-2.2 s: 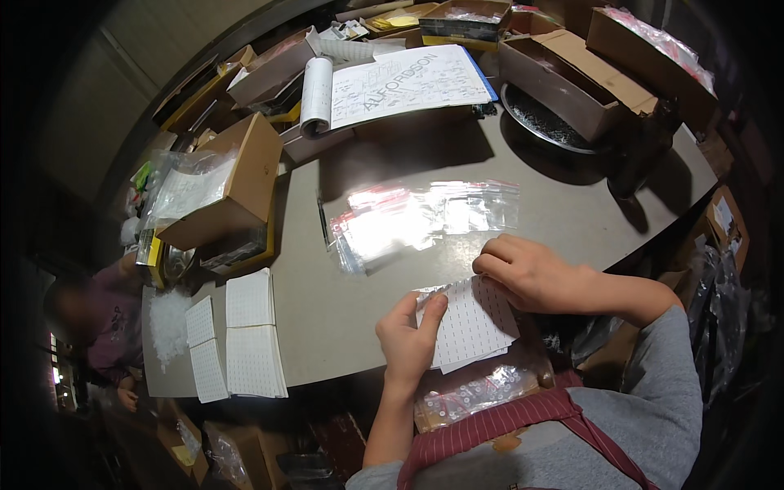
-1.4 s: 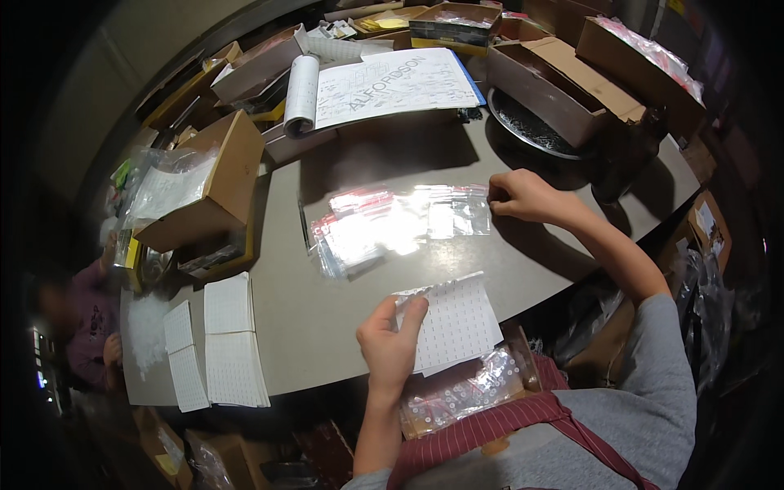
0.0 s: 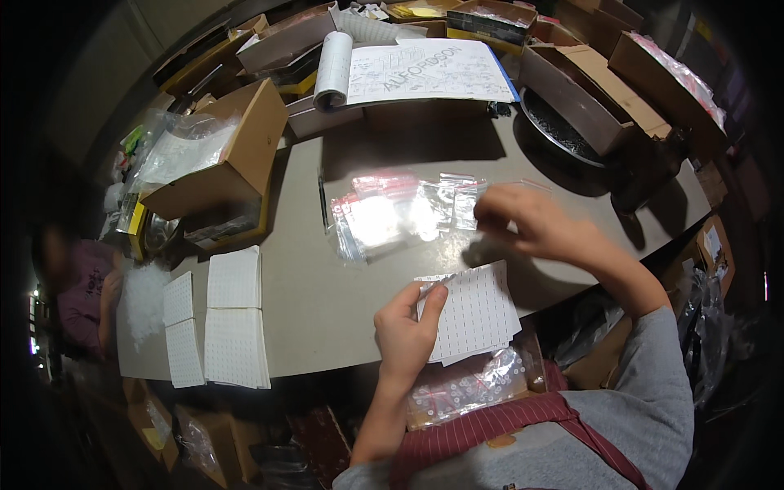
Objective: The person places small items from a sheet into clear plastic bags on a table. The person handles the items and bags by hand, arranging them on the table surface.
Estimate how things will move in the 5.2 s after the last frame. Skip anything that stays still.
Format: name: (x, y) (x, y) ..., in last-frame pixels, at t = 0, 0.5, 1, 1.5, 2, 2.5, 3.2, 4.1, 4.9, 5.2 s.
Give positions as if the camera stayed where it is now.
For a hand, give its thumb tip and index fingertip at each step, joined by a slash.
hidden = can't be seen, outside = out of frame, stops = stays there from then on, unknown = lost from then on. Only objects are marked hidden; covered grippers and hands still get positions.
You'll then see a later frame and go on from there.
white sticker sheets: (473, 314) (474, 317) (476, 318) (475, 317) (478, 322) (478, 321) (476, 318) (455, 341) (463, 330) (461, 328)
small clear zip bag: (534, 194) (534, 194) (534, 194) (534, 194) (559, 202) hidden hidden (534, 313) hidden hidden
small clear zip bag: (494, 202) (509, 202) (509, 202) (509, 202) (509, 202) (520, 205) hidden hidden hidden hidden
left hand: (439, 290)/(434, 290) (444, 308)/(447, 293) (439, 316)/(451, 297) (437, 316)/(446, 298) (441, 316)/(448, 301) (442, 315)/(448, 301) (443, 312)/(446, 299) (394, 332)/(396, 313) (435, 318)/(440, 307) (435, 313)/(436, 302)
right hand: (494, 234)/(485, 216) (491, 271)/(484, 257) (493, 281)/(489, 266) (528, 242)/(520, 234) (538, 201)/(539, 204) (517, 201)/(516, 195) (484, 213)/(472, 202) (526, 336)/(496, 295) (482, 296)/(459, 280) (482, 289)/(466, 282)

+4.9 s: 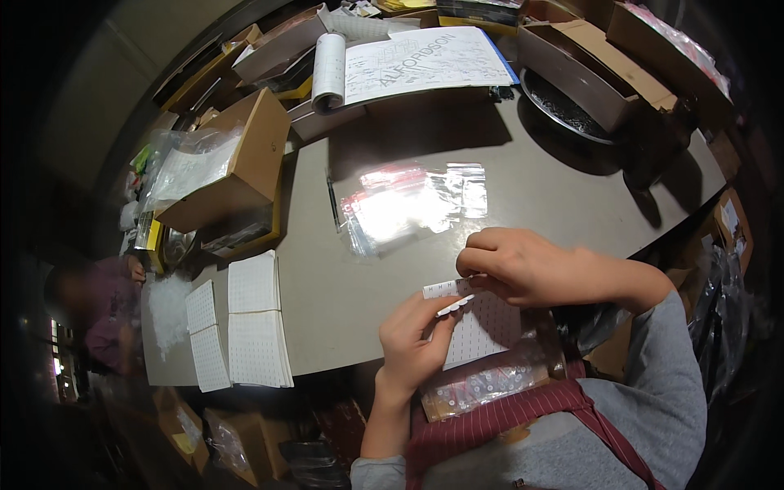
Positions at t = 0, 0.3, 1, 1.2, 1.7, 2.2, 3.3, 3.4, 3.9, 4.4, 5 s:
white sticker sheets: (478, 321) (476, 319) (477, 314) (479, 317) (494, 330) (524, 335) (519, 311) (521, 310) (508, 307) (501, 312) (521, 326)
small clear zip bag: (467, 190) (467, 190) (526, 189) (521, 207) (489, 244) stops
small clear zip bag: hidden hidden hidden hidden (497, 214) (515, 203) stops
small clear zip bag: hidden hidden (446, 197) (446, 197) (446, 197) (446, 197) (436, 191) (457, 184) stops
left hand: (449, 310)/(453, 299) (450, 305)/(450, 293) (445, 301)/(443, 290) (448, 304)/(445, 295) (465, 329)/(470, 316) (510, 325)/(515, 312) (495, 305)/(494, 292) (496, 303)/(493, 292) (484, 285)/(481, 281) (476, 281)/(473, 284) (507, 310)/(506, 305)
right hand: (495, 285)/(471, 271) (495, 278)/(478, 272) (523, 192)/(535, 181) (519, 216)/(530, 201) (497, 218)/(497, 212) (527, 219)/(518, 205) (440, 184)/(433, 161) (458, 176)/(454, 155) (526, 274)/(514, 262) (529, 298)/(510, 289) (526, 206)/(531, 194)

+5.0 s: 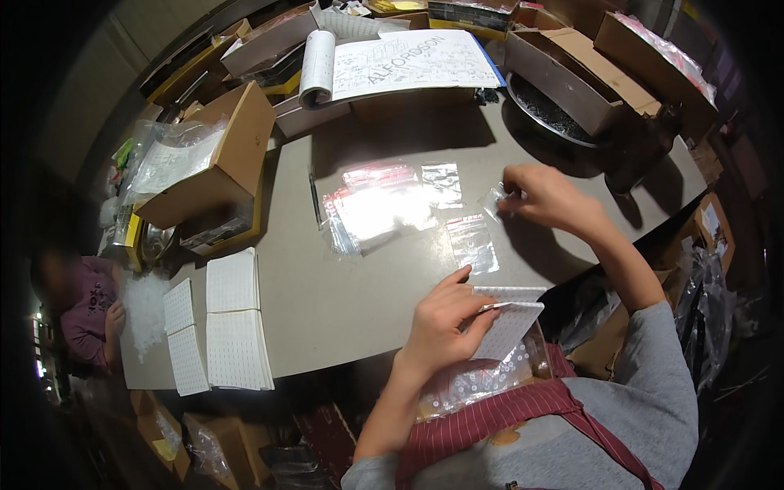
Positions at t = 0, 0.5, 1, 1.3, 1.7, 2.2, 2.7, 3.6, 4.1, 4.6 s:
white sticker sheets: (506, 323) (504, 323) (505, 321) (506, 321) (504, 323) (503, 324) (499, 349) (464, 305) stops
small clear zip bag: (499, 203) (479, 225) hidden hidden hidden hidden hidden hidden hidden hidden
small clear zip bag: (441, 186) (441, 186) (439, 188) (439, 187) (436, 186) (470, 198) (478, 206) hidden hidden hidden
small clear zip bag: hidden hidden hidden hidden hidden hidden hidden hidden (466, 178) (472, 199)
left hand: (492, 308)/(490, 302) (492, 304)/(489, 298) (496, 310)/(491, 300) (495, 310)/(490, 299) (490, 305)/(488, 300) (491, 314)/(488, 296) (468, 328)/(472, 318) (435, 271)/(435, 272) (442, 277)/(433, 291) (441, 276)/(430, 291)
right hand: (509, 205)/(514, 194) (481, 214)/(479, 201) (448, 174)/(443, 166) (451, 178)/(436, 168) (449, 179)/(435, 151) (477, 204)/(468, 193) (484, 202)/(471, 198) (433, 232)/(407, 200) (483, 234)/(470, 189) (449, 184)/(445, 172)

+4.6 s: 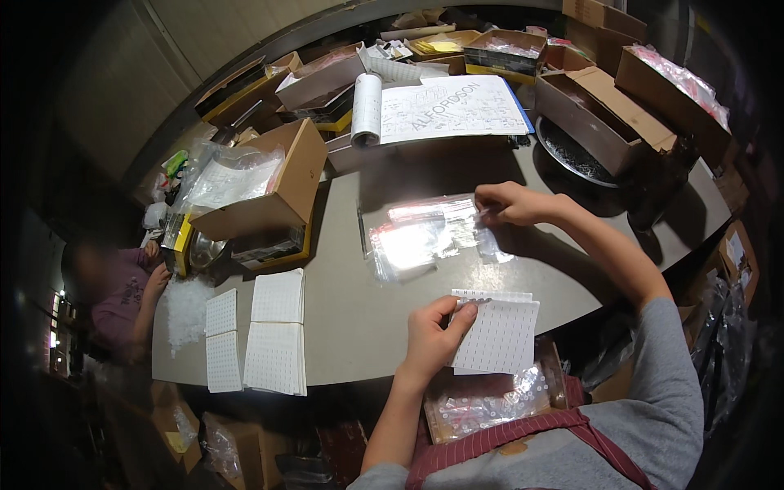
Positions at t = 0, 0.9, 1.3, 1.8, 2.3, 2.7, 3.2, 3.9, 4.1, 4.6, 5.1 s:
small clear zip bag: (492, 240) (492, 240) (492, 240) (492, 240) (492, 240) (492, 240) (506, 233) (512, 228) stops
small clear zip bag: (469, 218) (511, 219) (519, 222) (530, 226) (543, 231) (537, 219) (539, 221) stops
small clear zip bag: hidden hidden (483, 189) (492, 194) (504, 201) (504, 201) (504, 201) (504, 201) (504, 201) (511, 184) (503, 182)
right hand: (485, 224)/(482, 212) (495, 219)/(492, 211) (490, 180)/(503, 205) (503, 237)/(499, 223) (498, 305)/(490, 302) (546, 226)/(548, 218) (515, 240)/(512, 229) (483, 301)/(475, 285) (487, 297)/(477, 282) (516, 188)/(517, 183) (493, 281)/(487, 265)

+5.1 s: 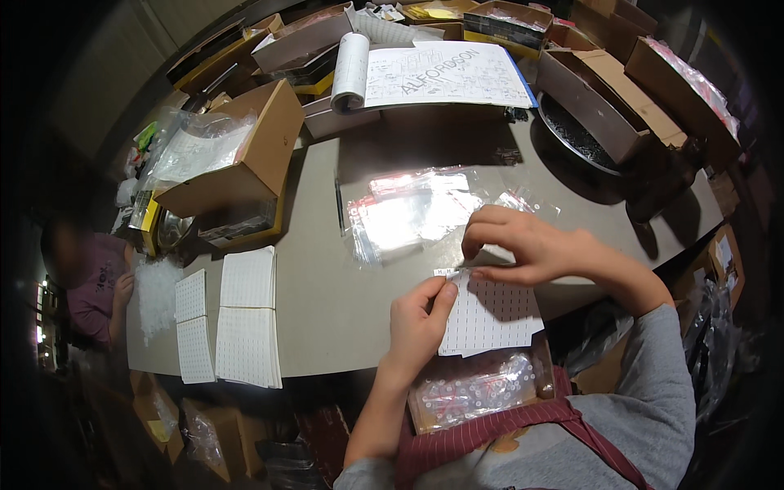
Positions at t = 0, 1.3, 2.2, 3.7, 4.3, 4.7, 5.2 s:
white sticker sheets: (489, 314) (500, 331) (487, 332) (492, 326) stops
small clear zip bag: (500, 157) (500, 157) (500, 157) (484, 162) (493, 161) (507, 148) (518, 141)
left hand: (452, 285)/(451, 296) (472, 308)/(471, 304) (461, 304)/(462, 301) (462, 298)/(461, 297) stops
right hand: (485, 266)/(479, 248) (482, 287)/(477, 273) (485, 299)/(470, 287) (480, 167)/(481, 152) (513, 164)/(487, 149) (514, 157)/(499, 143) (517, 153)/(506, 139)

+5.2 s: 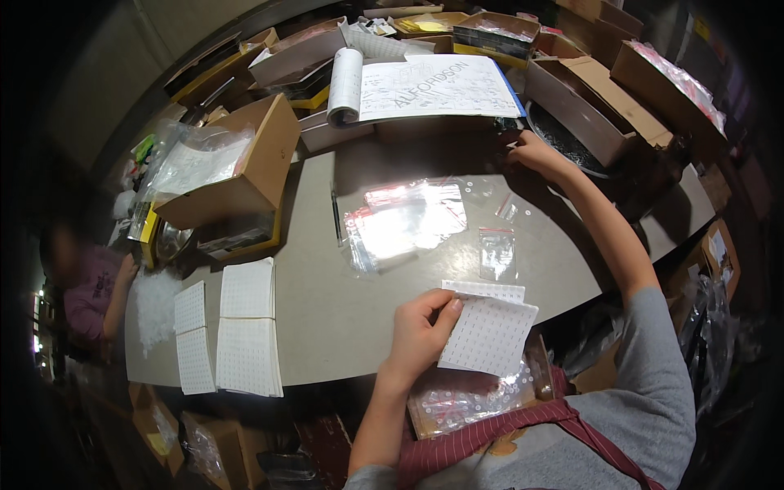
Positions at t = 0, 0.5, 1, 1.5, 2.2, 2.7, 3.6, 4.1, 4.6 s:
white sticker sheets: (486, 330) (488, 331) (488, 332) (490, 337) (486, 332) (461, 308) (361, 354) (387, 352) (458, 334)
small clear zip bag: (497, 255) (497, 255) (497, 255) (497, 255) (497, 255) (497, 255) (497, 255) (512, 379) hidden
small clear zip bag: (521, 211) (521, 211) (521, 211) (521, 211) (517, 210) (513, 206) (505, 243) hidden hidden
left hand: (457, 303)/(458, 303) (458, 305)/(459, 304) (457, 306)/(459, 303) (462, 310)/(462, 307) (452, 305)/(457, 304) (413, 302)/(421, 300) (303, 352)/(309, 327) (331, 344)/(342, 326) (421, 317)/(421, 320)
right hand: (507, 162)/(495, 149) (526, 181)/(510, 167) (492, 241)/(478, 222) (473, 297)/(463, 284) (527, 218)/(524, 200) (506, 208)/(499, 177) (516, 258)/(496, 228) (522, 383)/(503, 378) (475, 317)/(467, 288)

